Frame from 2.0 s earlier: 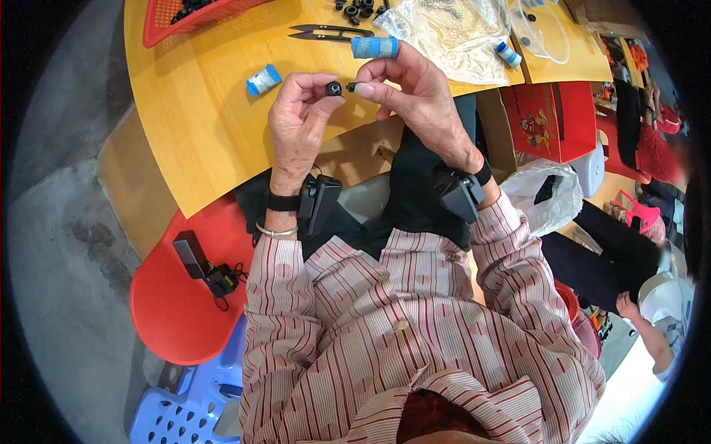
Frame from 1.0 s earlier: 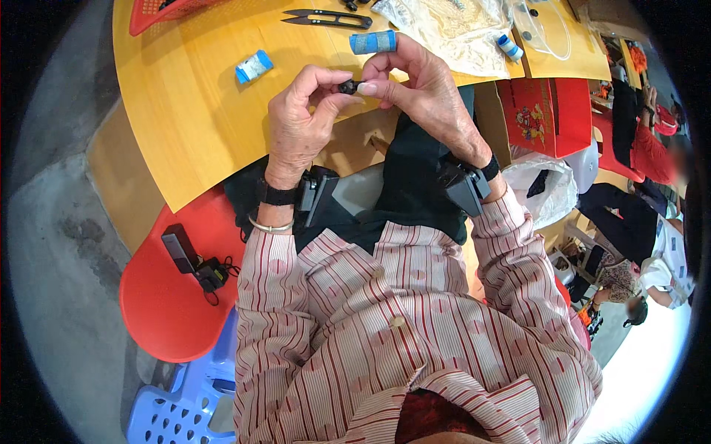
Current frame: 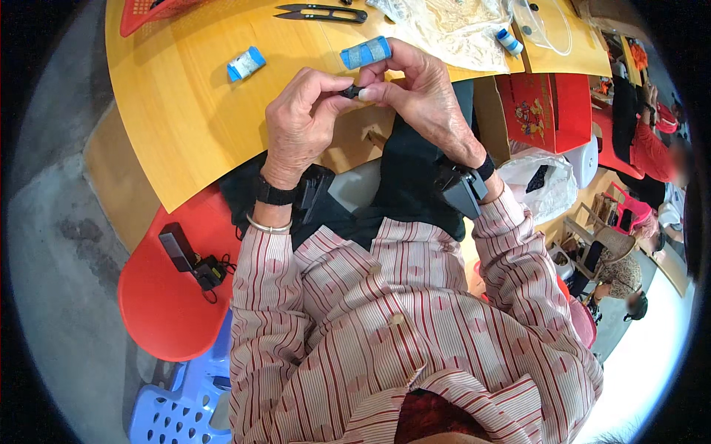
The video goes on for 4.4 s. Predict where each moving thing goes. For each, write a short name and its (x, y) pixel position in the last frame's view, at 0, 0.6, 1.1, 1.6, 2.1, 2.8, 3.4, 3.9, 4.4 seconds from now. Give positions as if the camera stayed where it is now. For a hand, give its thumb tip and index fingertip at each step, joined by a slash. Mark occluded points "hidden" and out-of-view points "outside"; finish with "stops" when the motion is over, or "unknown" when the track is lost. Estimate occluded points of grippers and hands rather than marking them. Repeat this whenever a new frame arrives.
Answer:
right hand: (363, 89)/(365, 77) (359, 93)/(357, 77) (355, 88)/(355, 75) (359, 96)/(358, 77) (360, 103)/(361, 98) (358, 101)/(357, 112) (355, 98)/(348, 105) (356, 101)/(354, 107) (364, 96)/(361, 104)

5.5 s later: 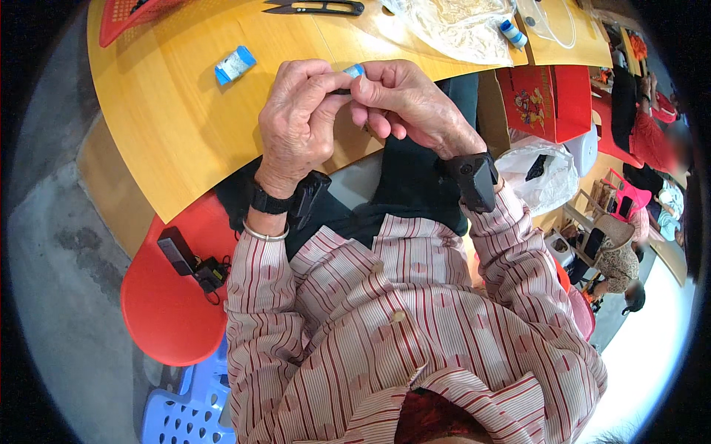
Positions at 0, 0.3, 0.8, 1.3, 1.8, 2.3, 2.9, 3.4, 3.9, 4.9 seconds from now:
black cylindrical plastic part: (341, 91) (342, 88) (350, 90) (351, 105) (357, 105) (364, 107) (375, 109) (376, 119) (372, 118) (363, 117)
left hand: (341, 94)/(345, 80) (343, 93)/(347, 74) (347, 94)/(348, 77) (347, 108)/(350, 88) (341, 107)/(355, 90) (354, 108)/(370, 88) (353, 113)/(380, 87) (350, 124)/(374, 97) (338, 118)/(365, 87) (348, 123)/(369, 103)
right hand: (352, 81)/(350, 106) (359, 76)/(353, 104) (367, 78)/(357, 103) (367, 90)/(357, 116) (368, 93)/(360, 113) (376, 97)/(365, 109) (389, 103)/(367, 120) (395, 105)/(362, 123) (369, 108)/(350, 113) (382, 111)/(366, 130)

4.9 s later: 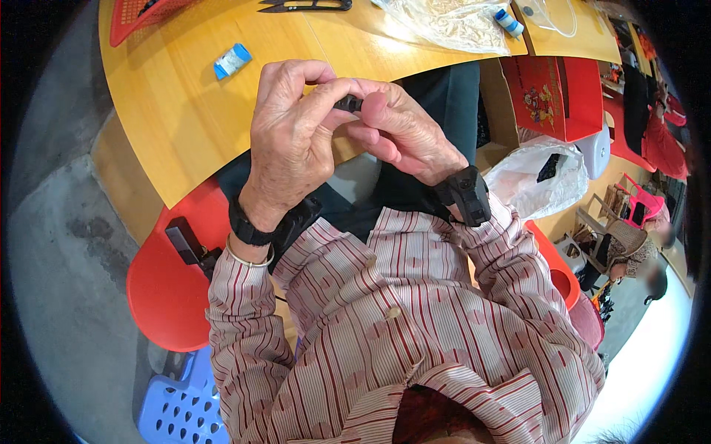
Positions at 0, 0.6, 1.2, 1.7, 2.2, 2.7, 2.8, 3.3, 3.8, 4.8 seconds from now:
black cylindrical plastic part: (348, 103) (325, 100) (302, 97) (313, 96) (324, 114) (326, 113) (328, 105) (330, 106) (314, 100) (330, 136)
left hand: (334, 110)/(352, 88) (332, 116)/(349, 90) (299, 106)/(315, 87) (312, 105)/(315, 87) (324, 115)/(325, 104) (338, 112)/(334, 93) (337, 105)/(334, 88) (333, 108)/(339, 84) (320, 105)/(311, 88) (325, 141)/(323, 138)
right hand: (365, 95)/(352, 116) (356, 95)/(339, 120) (343, 83)/(345, 130) (333, 78)/(327, 127) (345, 103)/(325, 129) (346, 104)/(318, 113) (348, 97)/(320, 106) (355, 96)/(323, 109) (347, 99)/(327, 100) (333, 148)/(334, 119)

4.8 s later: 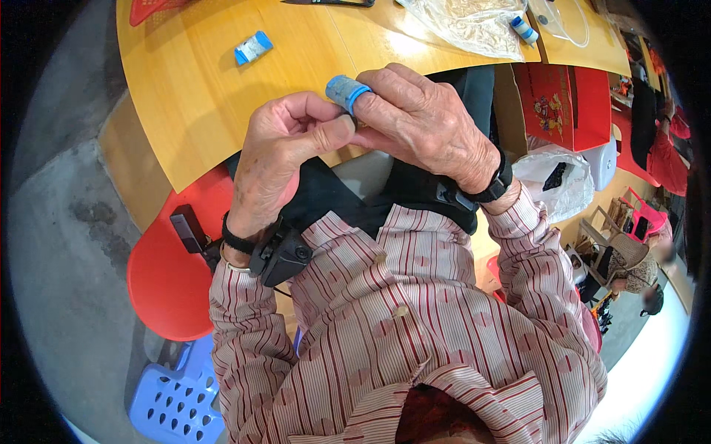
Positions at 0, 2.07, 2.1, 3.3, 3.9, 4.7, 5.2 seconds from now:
black cylindrical plastic part: (351, 121) (236, 44) (239, 44) (339, 92) (338, 89) (312, 60) (274, 47)
blue and white finger sleeve: (252, 48) (255, 45) (258, 43) (344, 71) (354, 74) (356, 82) (349, 83)
left hand: (346, 125)/(343, 123) (239, 46)/(241, 42) (241, 47)/(242, 42) (341, 96)/(338, 84) (338, 95)/(337, 79) (316, 69)/(312, 57) (276, 48)/(273, 44)
right hand: (353, 135)/(357, 104) (282, 35)/(275, 18) (284, 35)/(276, 18) (338, 78)/(321, 67) (360, 74)/(340, 57) (359, 87)/(350, 38) (374, 84)/(378, 44)

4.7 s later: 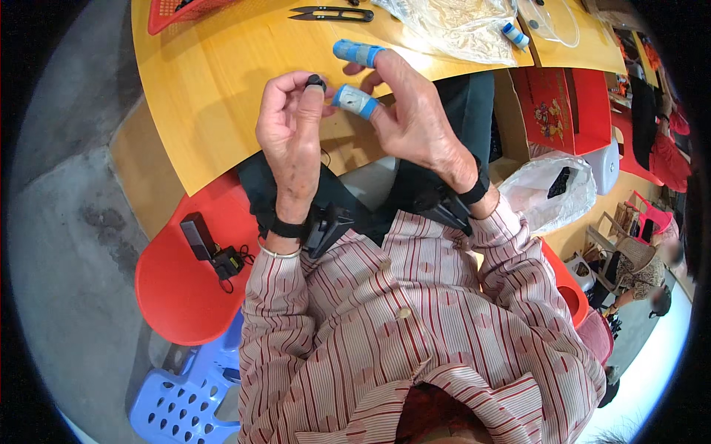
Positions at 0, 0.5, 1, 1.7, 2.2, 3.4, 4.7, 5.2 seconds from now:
black cylindrical plastic part: (315, 82) (282, 69) (317, 68) (284, 65) (285, 78) (300, 81) (331, 127) (329, 124)
blue and white finger sleeve: (354, 101) (349, 101) (325, 114) (307, 102) (304, 112) (330, 98) (361, 116) (358, 114)
left hand: (319, 90)/(316, 79) (283, 71)/(280, 66) (314, 72)/(318, 69) (278, 69)/(289, 65) (279, 82)/(290, 77) (294, 84)/(299, 73) (336, 126)/(328, 111) (331, 113)/(327, 100)
right hand: (358, 105)/(348, 61) (373, 102)/(375, 64) (341, 93)/(349, 53) (322, 122)/(303, 73) (324, 124)/(310, 85) (324, 100)/(330, 68) (357, 122)/(332, 136) (354, 119)/(327, 124)

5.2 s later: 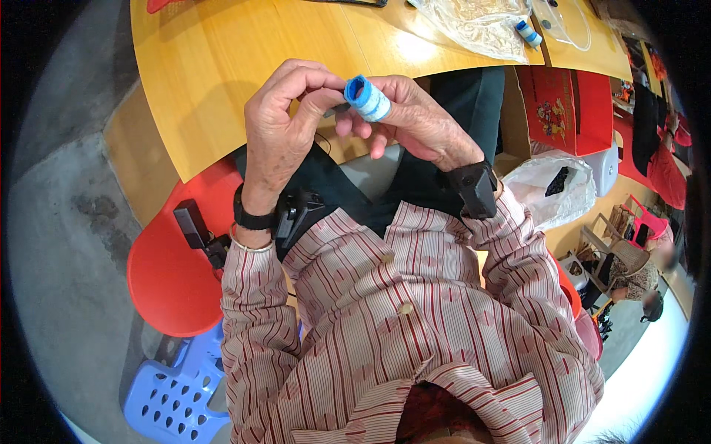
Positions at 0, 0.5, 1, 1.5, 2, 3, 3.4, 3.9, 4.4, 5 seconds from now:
black cylindrical plastic part: (337, 108) (344, 96) (346, 107) (345, 117) (343, 127) (357, 109) (362, 102) (377, 96) (364, 88) (371, 113)
blue and white finger sleeve: (368, 99) (375, 89) (373, 100) (364, 105) (350, 151) (371, 113) (397, 96) (423, 96) (429, 101) (397, 146)
left hand: (339, 96)/(336, 83) (338, 106)/(339, 86) (331, 111)/(349, 88) (330, 110)/(341, 90) (365, 172)/(345, 90) (344, 125)/(347, 95) (355, 107)/(362, 92) (371, 95)/(375, 87) (345, 81)/(367, 87) (354, 101)/(377, 111)
right hand: (364, 102)/(334, 107) (376, 91)/(342, 98) (371, 98)/(337, 107) (361, 105)/(338, 107) (344, 154)/(355, 122) (371, 110)/(343, 117) (398, 94)/(359, 110) (434, 94)/(385, 116) (428, 100)/(392, 99) (390, 139)/(393, 96)

